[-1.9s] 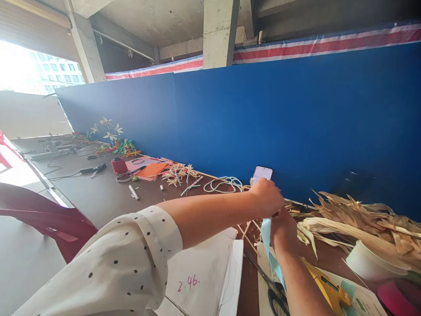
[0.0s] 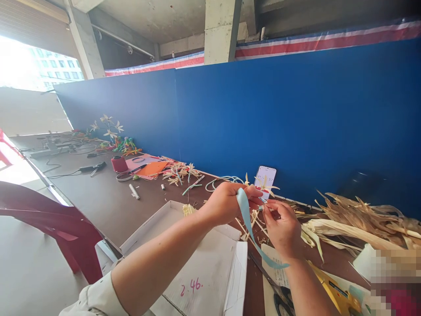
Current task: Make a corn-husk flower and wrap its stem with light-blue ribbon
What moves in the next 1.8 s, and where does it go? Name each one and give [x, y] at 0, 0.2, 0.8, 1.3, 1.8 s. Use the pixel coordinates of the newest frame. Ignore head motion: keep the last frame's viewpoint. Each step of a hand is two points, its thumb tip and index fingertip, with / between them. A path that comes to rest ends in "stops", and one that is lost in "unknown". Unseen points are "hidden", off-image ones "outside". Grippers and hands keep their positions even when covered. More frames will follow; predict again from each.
light-blue ribbon: [244, 206] [242, 200] [211, 201] [210, 211] [252, 243]
corn-husk flower with stem: [262, 198] [259, 201] [252, 203] [276, 199] [284, 191]
left hand: [257, 185]/[263, 195] [248, 181]/[252, 186] [212, 178]/[214, 177] [216, 208]/[218, 202] [249, 260]/[262, 256]
right hand: [266, 206]/[267, 206] [265, 207]/[266, 206] [263, 208]/[262, 207] [270, 203]/[273, 201] [279, 198]/[279, 201]

